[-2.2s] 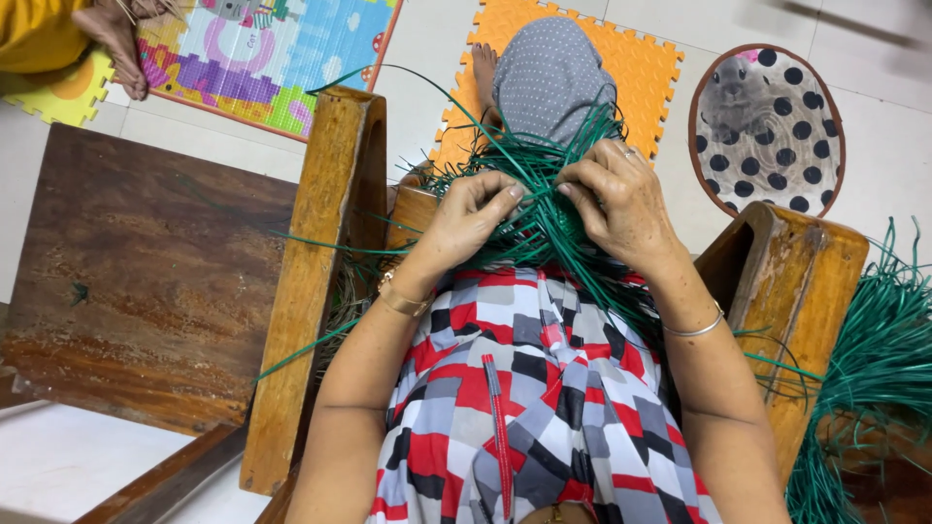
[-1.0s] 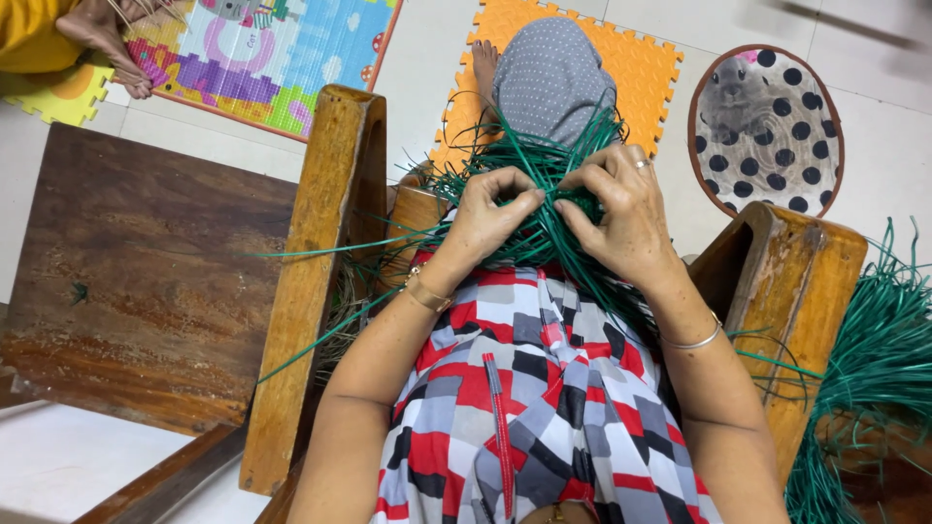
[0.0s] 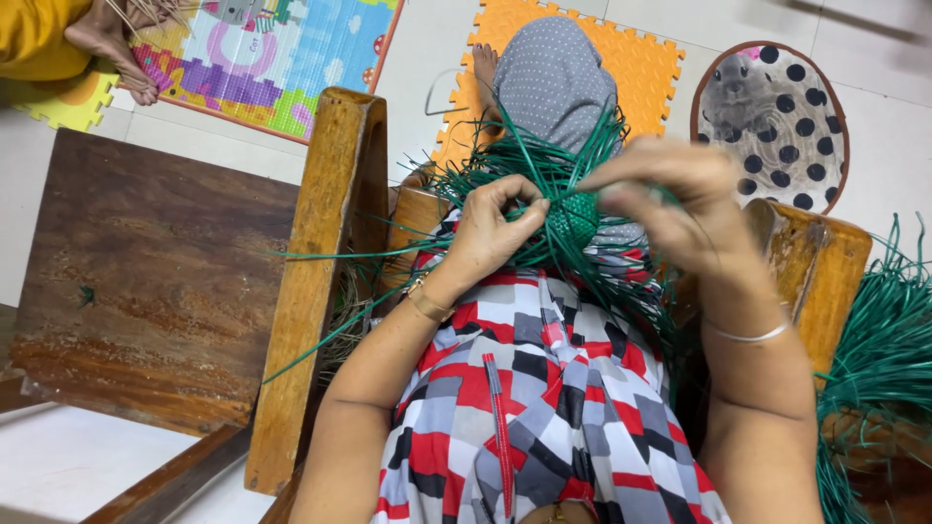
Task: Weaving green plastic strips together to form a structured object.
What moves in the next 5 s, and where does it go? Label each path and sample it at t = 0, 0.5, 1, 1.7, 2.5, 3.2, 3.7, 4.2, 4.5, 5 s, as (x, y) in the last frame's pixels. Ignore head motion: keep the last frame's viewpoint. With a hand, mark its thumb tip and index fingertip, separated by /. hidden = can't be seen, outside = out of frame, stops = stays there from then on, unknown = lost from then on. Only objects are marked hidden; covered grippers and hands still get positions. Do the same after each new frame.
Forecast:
green plastic weaving with loose strip ends: (559, 215) (556, 217) (558, 214) (559, 211) (566, 200) (563, 189) (559, 193) (558, 201) (558, 201) (566, 201)
left hand: (544, 204)/(543, 209) (539, 200)/(541, 201) (541, 195)/(548, 194) (540, 201)/(541, 204) (560, 197)/(559, 202) (549, 189)/(545, 202) (543, 195)/(541, 210) (415, 119)/(466, 158) (516, 206)/(522, 219) (558, 205)/(547, 209)
right hand: (601, 184)/(585, 188) (547, 193)/(540, 178) (562, 208)/(554, 208) (568, 217)/(575, 215) (540, 268)/(564, 251) (789, 293)/(821, 238) (562, 270)/(590, 213) (579, 263)/(593, 270) (581, 260)/(594, 269) (581, 288)/(593, 269)

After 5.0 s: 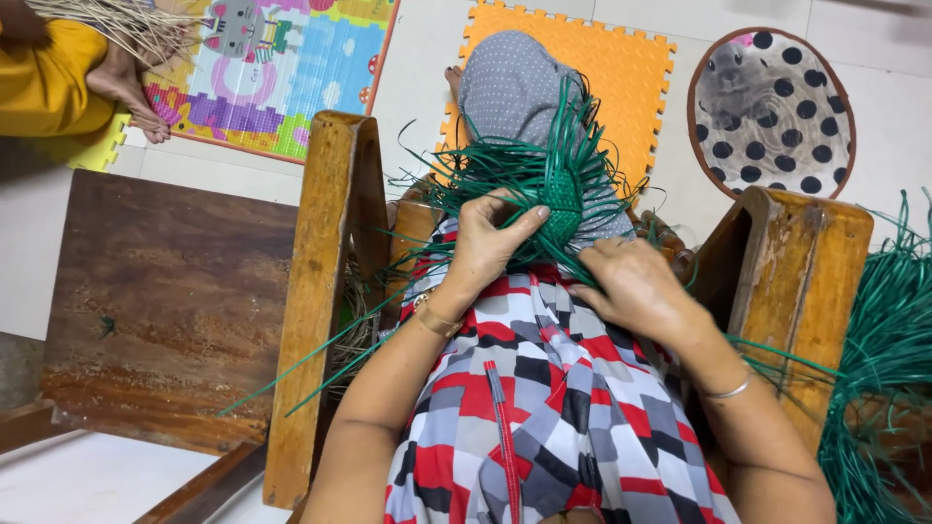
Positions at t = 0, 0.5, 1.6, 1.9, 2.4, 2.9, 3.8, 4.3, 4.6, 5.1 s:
green plastic weaving with loose strip ends: (553, 205) (552, 205) (532, 202) (532, 198) (535, 193) (538, 194) (540, 195) (543, 190) (550, 201) (543, 206)
left hand: (545, 210)/(535, 215) (545, 215)/(531, 216) (503, 209)/(507, 195) (503, 215)/(505, 206) (502, 204)/(509, 191) (510, 214)/(511, 204) (510, 213)/(511, 213) (516, 196)/(526, 205) (525, 203)/(529, 205) (530, 206)/(535, 210)
right hand: (575, 290)/(585, 270) (561, 217)/(547, 199) (534, 223)/(547, 221) (545, 204)/(547, 200) (555, 198)/(549, 193) (566, 205)/(552, 212) (573, 209)/(557, 213) (563, 228)/(579, 205) (567, 281)/(571, 261) (543, 229)/(548, 223)

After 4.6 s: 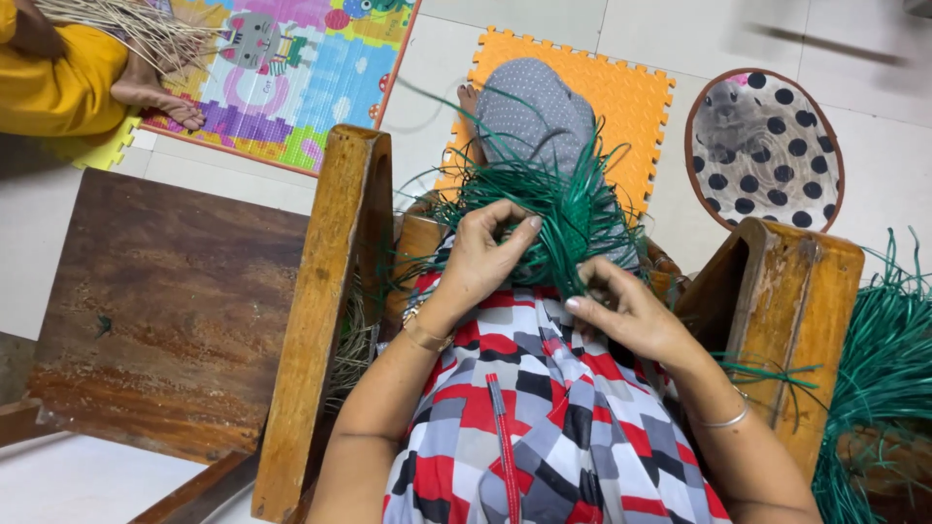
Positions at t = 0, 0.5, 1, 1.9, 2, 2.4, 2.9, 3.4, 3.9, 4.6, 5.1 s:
green plastic weaving with loose strip ends: (558, 224) (551, 229) (556, 229) (546, 234) (544, 233) (542, 233) (549, 232) (556, 234) (554, 236) (535, 236) (530, 235)
left hand: (534, 224)/(537, 227) (538, 228)/(543, 232) (541, 233)/(544, 237) (537, 223)/(536, 220) (534, 220)/(532, 216) (535, 230)/(535, 220) (535, 224)/(528, 219) (524, 227)/(526, 236) (523, 234)/(526, 237) (518, 231)/(521, 229) (514, 234)/(520, 236)
right hand: (571, 302)/(576, 283) (552, 250)/(556, 245) (562, 242)/(568, 252) (545, 232)/(541, 212) (544, 232)/(537, 214) (542, 221)/(527, 209) (567, 186)/(563, 180) (447, 308)/(455, 305) (415, 469)/(396, 455) (541, 234)/(541, 217) (534, 220)/(512, 217)

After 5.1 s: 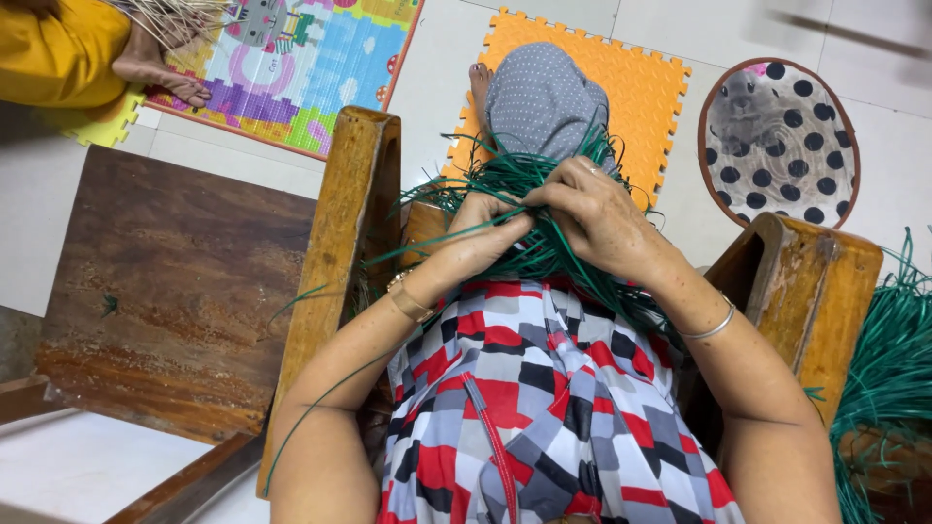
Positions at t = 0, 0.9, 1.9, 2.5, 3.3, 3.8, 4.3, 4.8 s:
right hand: (549, 206)/(528, 202) (545, 202)/(542, 209) (553, 225)/(542, 232) (518, 194)/(511, 205) (546, 235)/(544, 228) (547, 207)/(530, 198) (551, 219)/(544, 212) (531, 223)/(527, 211)

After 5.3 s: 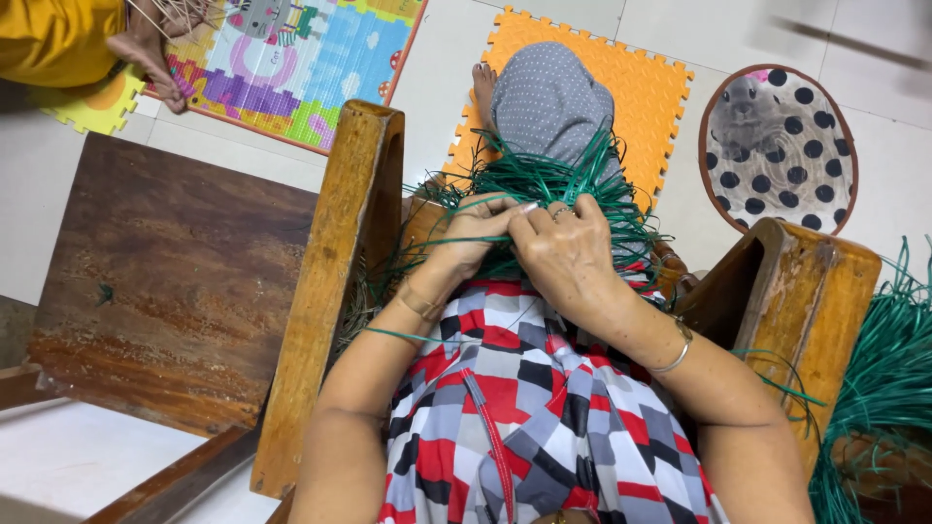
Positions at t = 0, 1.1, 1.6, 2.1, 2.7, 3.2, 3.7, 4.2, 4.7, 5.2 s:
left hand: (528, 205)/(526, 210) (521, 223)/(523, 227) (516, 222)/(523, 225) (517, 227)/(520, 224) (527, 236)/(527, 231) (529, 221)/(532, 216) (530, 216)/(533, 218) (531, 225)/(528, 228) (533, 214)/(529, 223) (534, 216)/(529, 230)
right hand: (523, 243)/(519, 224) (542, 226)/(550, 211) (537, 223)/(528, 218) (523, 221)/(524, 217) (523, 210)/(520, 214) (540, 210)/(538, 205) (546, 228)/(545, 228) (525, 181)/(525, 188) (529, 279)/(552, 272) (817, 211)/(816, 185)

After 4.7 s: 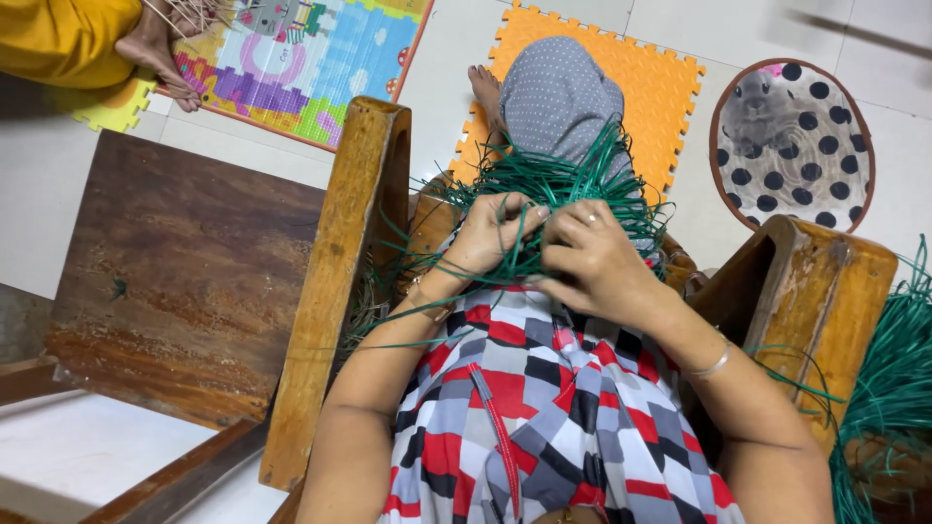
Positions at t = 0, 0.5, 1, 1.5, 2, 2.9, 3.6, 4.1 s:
left hand: (540, 209)/(537, 218) (541, 211)/(536, 224) (546, 207)/(540, 207) (541, 197)/(539, 188) (388, 165)/(420, 200) (561, 206)/(554, 215) (557, 212)/(558, 212) (560, 212)/(556, 221)
right hand: (536, 273)/(558, 267) (832, 206)/(831, 179) (557, 219)/(552, 198) (556, 218)/(548, 200) (559, 218)/(549, 201) (579, 215)/(573, 189) (587, 213)/(579, 185) (585, 215)/(600, 189)

